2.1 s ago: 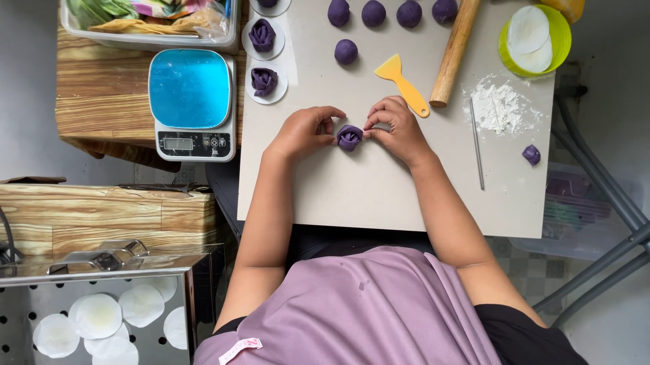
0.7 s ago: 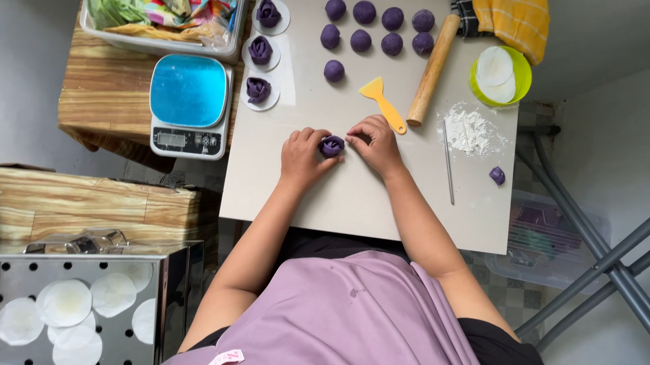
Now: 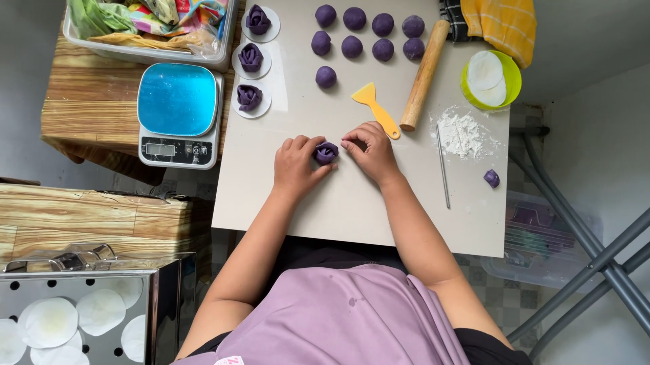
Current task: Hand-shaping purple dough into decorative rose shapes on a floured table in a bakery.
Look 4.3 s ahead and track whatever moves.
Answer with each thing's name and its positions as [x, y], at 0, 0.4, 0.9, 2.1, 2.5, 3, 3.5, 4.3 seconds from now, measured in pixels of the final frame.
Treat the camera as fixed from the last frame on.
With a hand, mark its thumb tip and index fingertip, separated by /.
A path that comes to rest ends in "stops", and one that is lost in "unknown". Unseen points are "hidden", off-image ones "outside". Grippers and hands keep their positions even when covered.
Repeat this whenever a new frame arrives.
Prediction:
round white paper liner: [484, 70] [484, 70] [481, 65] [503, 66] [416, 109] [362, 136] [352, 140] [352, 139]
right hand: [342, 141]/[345, 141] [344, 140]/[346, 139] [468, 68]/[477, 61] [520, 71]/[520, 68] [430, 109]/[434, 112] [369, 141]/[376, 126] [358, 146]/[363, 134] [363, 142]/[369, 133]

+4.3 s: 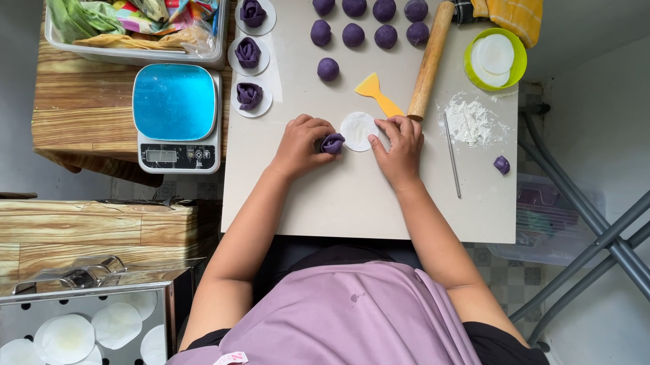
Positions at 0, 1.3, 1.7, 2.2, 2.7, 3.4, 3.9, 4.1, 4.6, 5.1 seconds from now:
purple dough rose: [332, 144] [347, 139] [343, 140] [342, 139] [343, 141] [343, 141] [339, 139] [323, 132] [304, 122] [271, 138]
round white paper liner: [359, 131] [347, 140] [344, 143] [343, 144] [344, 143] [345, 144] [342, 142] [326, 134] [307, 124] [276, 139]
left hand: [338, 158]/[335, 138] [351, 155]/[345, 134] [343, 152]/[339, 134] [343, 154]/[336, 129] [343, 156]/[348, 132] [342, 155]/[344, 133] [336, 151]/[337, 134] [322, 145]/[320, 124] [305, 138]/[298, 106] [274, 152]/[265, 131]
right hand: [372, 134]/[377, 124] [359, 142]/[364, 128] [359, 141]/[363, 127] [360, 141]/[364, 127] [359, 140]/[364, 126] [359, 141]/[365, 127] [368, 135]/[372, 122] stops

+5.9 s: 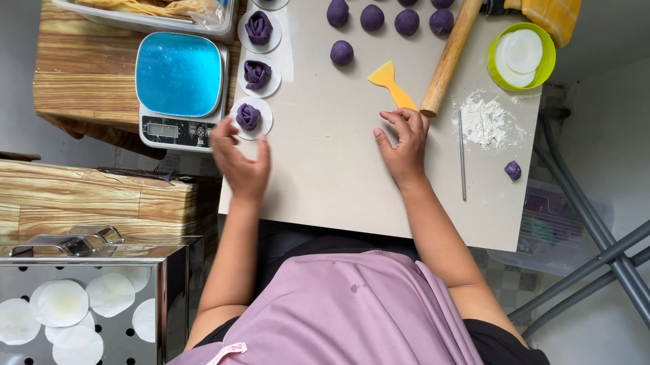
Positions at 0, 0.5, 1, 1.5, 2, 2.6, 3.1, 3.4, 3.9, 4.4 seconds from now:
purple dough ball: [341, 53] [341, 53] [341, 53] [340, 53] [369, 94] [384, 129] [394, 123] [397, 129] [501, 123] [488, 126]
left hand: [264, 136]/[231, 117] [359, 149]/[350, 110] [358, 79]/[335, 37] [352, 60]/[338, 40] [383, 89]/[388, 83] [400, 106]/[414, 112] [412, 137]/[419, 114] [402, 112]/[417, 115] [374, 84]/[391, 67] [377, 85]/[394, 69]
right hand: [377, 128]/[381, 116] [372, 135]/[375, 123] [383, 129]/[386, 118] [381, 129]/[385, 118] [386, 127]/[391, 110] [385, 140]/[393, 117] [409, 127]/[405, 113] [405, 127]/[401, 120] [491, 124]/[510, 110] [481, 129]/[492, 116]

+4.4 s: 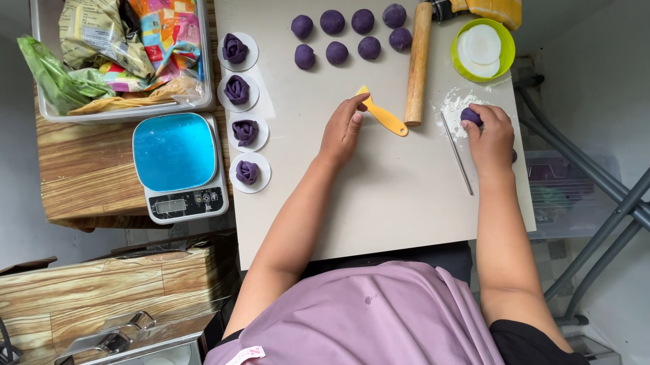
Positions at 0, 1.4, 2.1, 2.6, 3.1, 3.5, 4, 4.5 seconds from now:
purple dough ball: [471, 118] [378, 143] [363, 124] [377, 140] [372, 136] [371, 131] [367, 135] [374, 134]
left hand: [359, 112]/[369, 92] [386, 125]/[387, 133] [365, 113]/[374, 97] [387, 133]/[398, 133] [377, 115]/[388, 126] [385, 127]/[385, 136] [369, 112]/[381, 125] [394, 148]/[391, 137]
right hand: [466, 121]/[472, 107] [389, 128]/[374, 134] [380, 140]/[365, 131] [387, 135]/[374, 145] [382, 138]/[369, 148] [378, 141]/[370, 149] [373, 144]/[368, 147] [383, 142]/[375, 150]

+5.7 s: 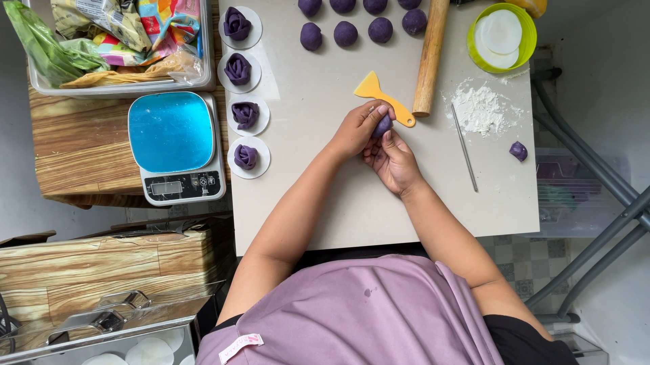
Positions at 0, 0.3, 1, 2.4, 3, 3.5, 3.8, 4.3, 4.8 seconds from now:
purple dough ball: [382, 126] [384, 128] [383, 123] [339, 87] [337, 79] [337, 84] [344, 84] [352, 88] [349, 89]
left hand: [384, 112]/[397, 120] [386, 109]/[398, 118] [382, 103]/[396, 111] [329, 73]/[342, 71] [328, 74]/[333, 58] [324, 72]/[337, 69] [336, 78]/[345, 63] [354, 95]/[358, 72] [348, 87]/[353, 72]
right hand: [387, 130]/[377, 136] [390, 130]/[378, 136] [390, 129]/[378, 137] [383, 131]/[368, 127] stops

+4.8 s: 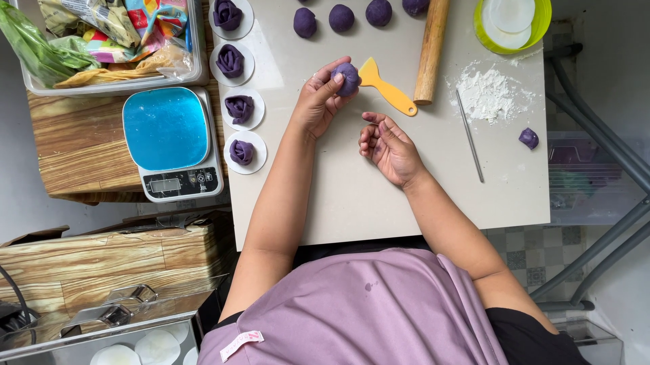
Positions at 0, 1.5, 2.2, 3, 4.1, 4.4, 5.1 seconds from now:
purple dough ball: [344, 79] [346, 86] [373, 98] [355, 110] [340, 129] [335, 132] [342, 132]
left hand: [342, 77]/[348, 61] [352, 81]/[353, 56] [378, 108]/[376, 89] [363, 116]/[359, 109] [334, 105]/[339, 123] [320, 102]/[335, 130] [345, 129]/[343, 126]
right hand: [380, 122]/[366, 117] [372, 118]/[367, 101] [376, 104]/[370, 107] [368, 105]/[358, 103] [337, 137]/[340, 116] [337, 148]/[339, 118] [342, 133]/[345, 137]

